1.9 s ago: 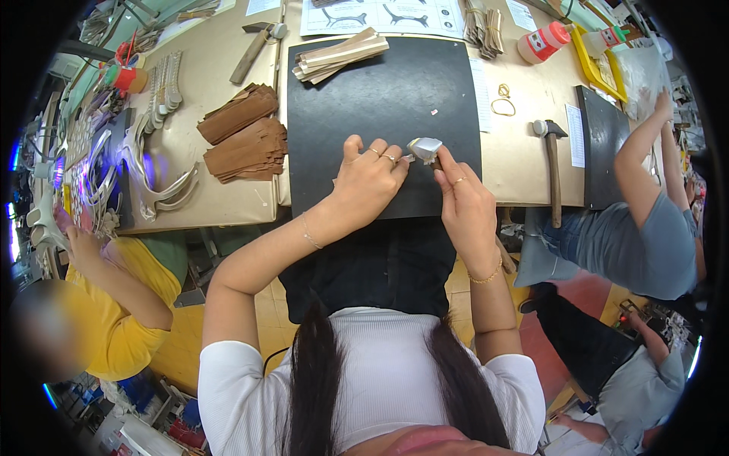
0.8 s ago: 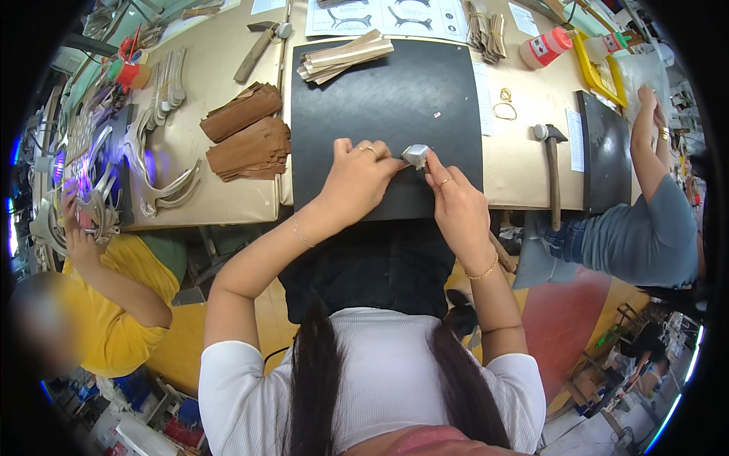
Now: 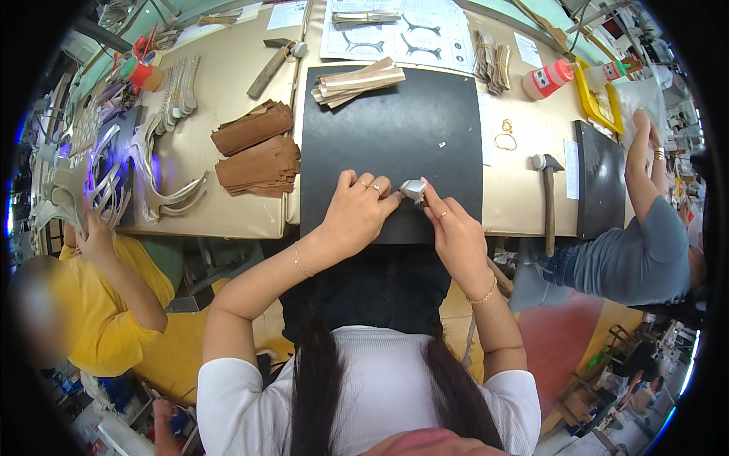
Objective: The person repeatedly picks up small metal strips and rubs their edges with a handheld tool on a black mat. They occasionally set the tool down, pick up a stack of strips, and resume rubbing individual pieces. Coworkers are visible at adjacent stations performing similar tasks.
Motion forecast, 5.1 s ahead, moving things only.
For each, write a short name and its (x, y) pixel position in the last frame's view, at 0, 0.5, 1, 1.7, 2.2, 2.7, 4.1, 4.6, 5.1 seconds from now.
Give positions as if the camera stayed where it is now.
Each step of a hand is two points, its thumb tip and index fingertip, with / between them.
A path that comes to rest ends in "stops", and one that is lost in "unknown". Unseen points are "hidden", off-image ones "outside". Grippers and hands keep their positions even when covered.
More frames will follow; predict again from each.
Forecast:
steel-headed hammer with wooden handle: (415, 190) (429, 180) (421, 181) (414, 186) (411, 189) (408, 194) (398, 195) (406, 179) (399, 189)
narrow metallic beige strip: (401, 196) (412, 185) (407, 188) (402, 191) (399, 194) (393, 198) (386, 202) (396, 188) (413, 177)
left hand: (384, 205)/(397, 196) (396, 196)/(405, 189) (394, 197)/(399, 191) (383, 202)/(395, 193) (383, 204)/(393, 196) (379, 207)/(388, 199) (376, 210)/(381, 204) (383, 200)/(383, 196) (382, 202)/(383, 196)
right hand: (428, 211)/(422, 178) (441, 201)/(438, 170) (434, 203)/(431, 169) (427, 206)/(422, 175) (424, 209)/(418, 178) (423, 214)/(415, 183) (416, 215)/(406, 183) (420, 201)/(415, 168) (415, 209)/(407, 177)

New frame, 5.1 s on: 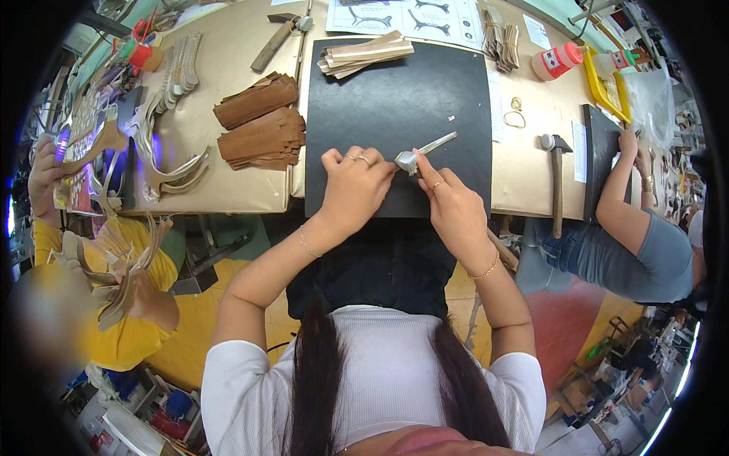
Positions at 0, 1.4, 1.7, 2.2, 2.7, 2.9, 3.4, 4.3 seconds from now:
steel-headed hammer with wooden handle: (407, 162) (397, 164) (391, 167) (404, 181) (461, 93) (469, 107) (476, 140) (444, 154)
narrow metallic beige strip: (421, 150) (422, 151) (424, 149) (424, 149) (459, 121) (462, 121) (477, 102) (477, 102)
narrow metallic beige strip: hidden hidden hidden hidden hidden (358, 93) (405, 153) (418, 161)
stack of beige strips: (364, 54) (364, 54) (364, 54) (384, 49) (384, 49) (383, 57) (362, 54) (362, 54)
left hand: (389, 176)/(390, 170) (379, 191)/(383, 176) (362, 163)/(364, 154) (382, 57)/(377, 49) (384, 66)/(369, 62) (387, 73)/(368, 75) (408, 152)/(407, 140) (408, 168)/(415, 162)
right hand: (423, 182)/(415, 149) (415, 186)/(406, 150) (410, 189)/(400, 153) (426, 197)/(412, 168) (471, 112)/(470, 87) (477, 133)/(475, 107) (482, 160)/(480, 133) (454, 177)/(454, 144)

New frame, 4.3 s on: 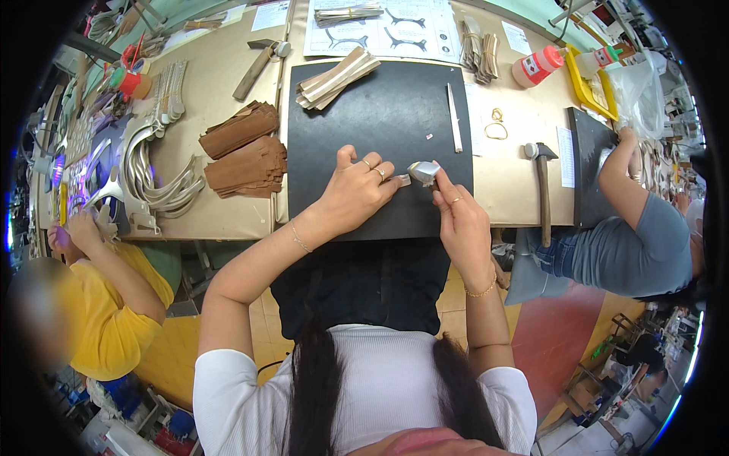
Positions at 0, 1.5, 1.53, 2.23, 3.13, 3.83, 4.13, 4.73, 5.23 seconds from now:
steel-headed hammer with wooden handle: (424, 173) (413, 178) (413, 178) (414, 174) (413, 175) (422, 155) (423, 150) (415, 164) (411, 167)
narrow metallic beige strip: (399, 181) (398, 184) (398, 185) (370, 188) (392, 184) (406, 170) (406, 168) (397, 177) (393, 179)
left hand: (390, 189)/(396, 183) (387, 194)/(397, 185) (388, 194)/(398, 185) (665, 369)/(616, 453) (386, 187)/(389, 173) (399, 175)/(401, 165) (394, 179)/(399, 172) (390, 181)/(395, 172) (383, 184)/(391, 177)
right hand: (435, 195)/(433, 162) (425, 199)/(423, 171) (425, 199)/(424, 172) (422, 194)/(424, 165) (423, 195)/(423, 166) (433, 174)/(431, 144) (435, 173)/(434, 141) (427, 184)/(424, 152) (424, 187)/(419, 155)

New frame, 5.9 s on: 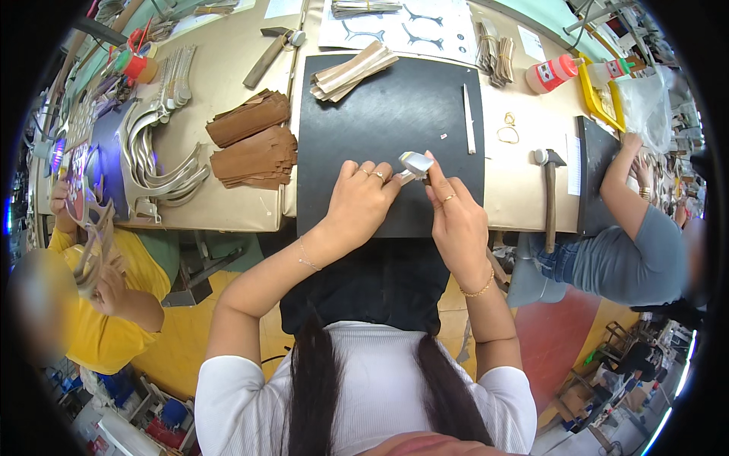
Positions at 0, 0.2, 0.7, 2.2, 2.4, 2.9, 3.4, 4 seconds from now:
steel-headed hammer with wooden handle: (416, 164) (414, 174) (412, 178) (400, 189) (389, 190) (391, 193) (393, 200) (383, 199)
narrow metallic beige strip: (402, 178) (395, 186) (392, 189) (388, 196) (406, 184) (403, 186) stops
left hand: (386, 190)/(398, 179) (385, 191)/(395, 179) (382, 195)/(388, 184) (373, 208)/(376, 200) (373, 208)/(376, 200) (369, 210)/(373, 202) (367, 213)/(368, 207) (366, 217)/(365, 214)
right hand: (426, 190)/(425, 156) (426, 194)/(421, 161) (423, 198)/(418, 166) (413, 211)/(407, 177) (407, 210)/(400, 176) (407, 214)/(399, 181) (408, 219)/(398, 186) (400, 221)/(391, 187)

